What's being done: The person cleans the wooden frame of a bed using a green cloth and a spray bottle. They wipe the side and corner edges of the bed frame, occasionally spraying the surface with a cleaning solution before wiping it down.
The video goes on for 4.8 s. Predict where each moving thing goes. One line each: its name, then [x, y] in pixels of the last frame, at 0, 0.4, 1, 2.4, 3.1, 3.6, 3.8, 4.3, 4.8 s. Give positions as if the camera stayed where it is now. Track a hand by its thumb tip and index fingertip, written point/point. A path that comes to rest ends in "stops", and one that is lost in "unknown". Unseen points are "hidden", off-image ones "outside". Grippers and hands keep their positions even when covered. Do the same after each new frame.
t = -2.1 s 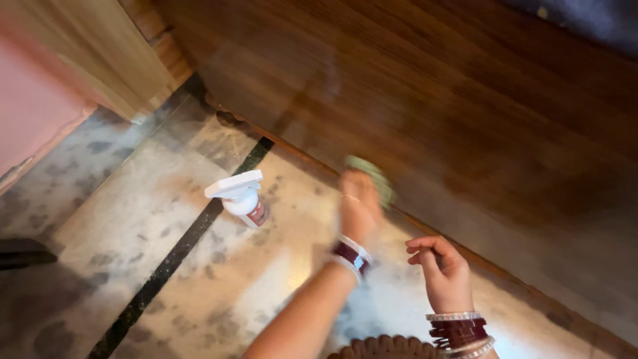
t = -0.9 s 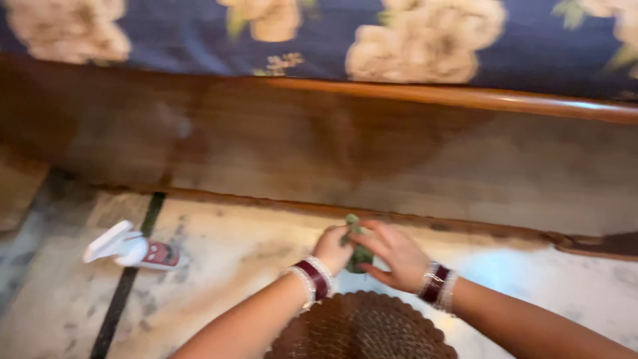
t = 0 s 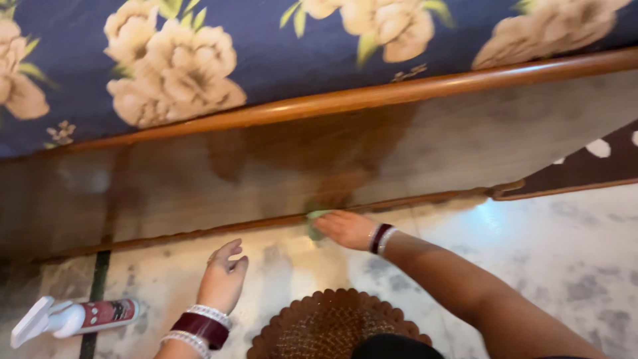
green cloth: [315, 223] [396, 204] [493, 195] [519, 170] [492, 194] [510, 179] [497, 192] [524, 198] [511, 188]
left hand: [245, 259]/[239, 241] [305, 238]/[300, 219] [360, 235]/[382, 213] [392, 229]/[405, 205] [460, 206]/[479, 192] [453, 205]/[475, 193] [453, 205]/[476, 193] [455, 206]/[475, 193] [456, 209]/[476, 194]
right hand: [333, 234]/[315, 220] [404, 223]/[391, 208] [496, 209]/[482, 198] [527, 162]/[523, 152] [482, 197]/[487, 193] [502, 184]/[511, 170] [497, 198]/[514, 180] [528, 207]/[534, 195] [502, 187]/[504, 174]

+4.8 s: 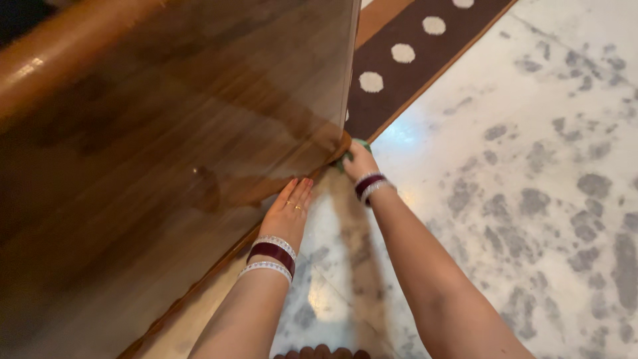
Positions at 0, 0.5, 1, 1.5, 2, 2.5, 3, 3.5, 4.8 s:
green cloth: [353, 152] [343, 121] [359, 68] [359, 75] outside outside outside outside outside
left hand: [297, 218]/[310, 189] [305, 202]/[325, 162] [212, 13]/outside [174, 27]/outside [174, 38]/outside [180, 51]/outside [176, 67]/outside [163, 89]/outside outside
right hand: [345, 156]/[340, 141] [342, 111]/[331, 111] [373, 67]/[361, 41] [351, 81]/[357, 65] outside outside outside outside outside

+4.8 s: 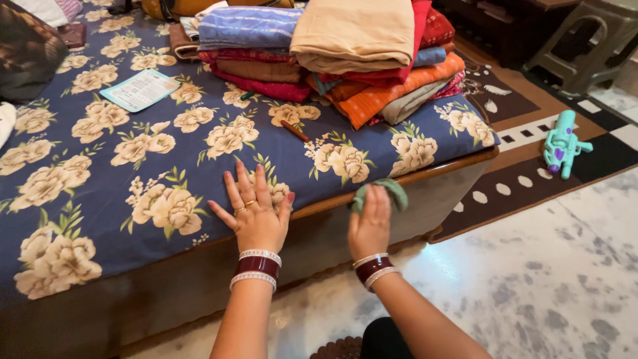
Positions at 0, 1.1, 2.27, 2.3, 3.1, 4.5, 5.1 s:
green cloth: [381, 193] [278, 225] outside outside outside [91, 309] [46, 325]
left hand: [291, 194]/[259, 166] [178, 235]/[134, 196] outside outside outside [17, 251]/outside [14, 333]/[28, 311]
right hand: [358, 211]/[370, 185] [276, 249]/[256, 226] [44, 323]/outside [39, 324]/outside outside [110, 282]/[93, 291] [68, 291]/[45, 283]

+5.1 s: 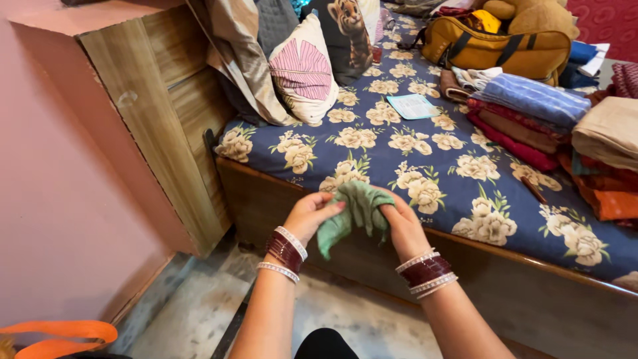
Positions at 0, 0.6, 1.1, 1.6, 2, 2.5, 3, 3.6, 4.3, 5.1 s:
green cloth: [355, 211] [384, 228] [385, 231] [357, 238] [361, 243] [350, 236] [399, 248] [456, 243] [465, 235] [572, 282]
left hand: [341, 205]/[343, 198] [368, 228]/[368, 202] [334, 205]/[344, 203] [329, 217]/[326, 188] [336, 222]/[328, 217] [338, 204]/[351, 205] [319, 213]/[318, 213] [397, 218]/[390, 174] [397, 216]/[390, 174] [388, 212]/[383, 171]
right hand: [383, 201]/[370, 190] [384, 208]/[395, 204] [419, 195]/[412, 191] [394, 235]/[387, 208] [398, 238]/[400, 232] [392, 219]/[390, 207] [412, 234]/[412, 232] [436, 264]/[436, 246] [446, 261]/[442, 234] [526, 279]/[567, 274]

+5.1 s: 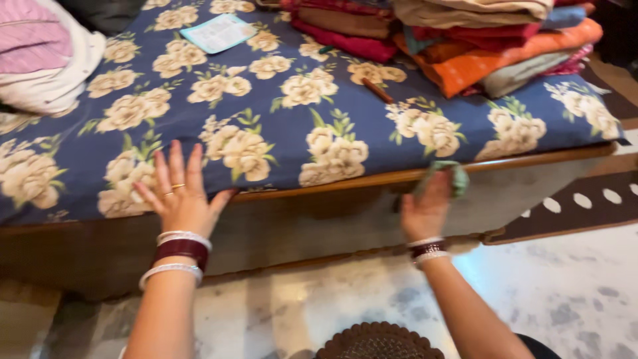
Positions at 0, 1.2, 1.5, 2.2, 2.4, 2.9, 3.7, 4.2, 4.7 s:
green cloth: [445, 179] [471, 197] [519, 179] [488, 195] [523, 176] [569, 172] [530, 194] [518, 206] [492, 226]
left hand: [233, 195]/[195, 147] [456, 173]/[472, 132] [455, 173]/[470, 132] [452, 167]/[470, 133] [454, 168]/[472, 133] [460, 165]/[477, 132] [548, 194]/[574, 166] [551, 190]/[572, 165] [542, 189]/[565, 166]
right hand: [407, 194]/[438, 173] [453, 195]/[484, 188] [508, 177]/[534, 174] [471, 189]/[499, 187] [508, 173]/[538, 165] [555, 170]/[583, 162] [509, 191]/[528, 185] [511, 201]/[519, 203] [484, 214]/[492, 219]

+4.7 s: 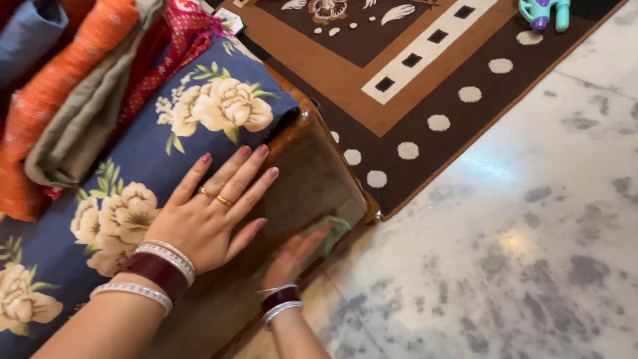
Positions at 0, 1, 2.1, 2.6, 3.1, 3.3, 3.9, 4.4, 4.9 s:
green cloth: [324, 234] [320, 254] [350, 182] [330, 176] [291, 129] [297, 113] [286, 129] [281, 140] [310, 140]
left hand: [261, 218]/[270, 166] [260, 217]/[271, 163] [260, 220]/[268, 166] [258, 225]/[267, 170] [253, 229]/[259, 173] [253, 229]/[259, 174] [249, 232]/[252, 176] [254, 232]/[252, 171] [256, 229]/[256, 170]
right hand: [299, 231]/[327, 220] [321, 246]/[334, 244] [362, 172]/[353, 164] [343, 168]/[348, 149] [298, 110]/[279, 89] [277, 88]/[254, 68] [286, 93]/[274, 80] [287, 135]/[289, 104] [321, 115]/[308, 99]

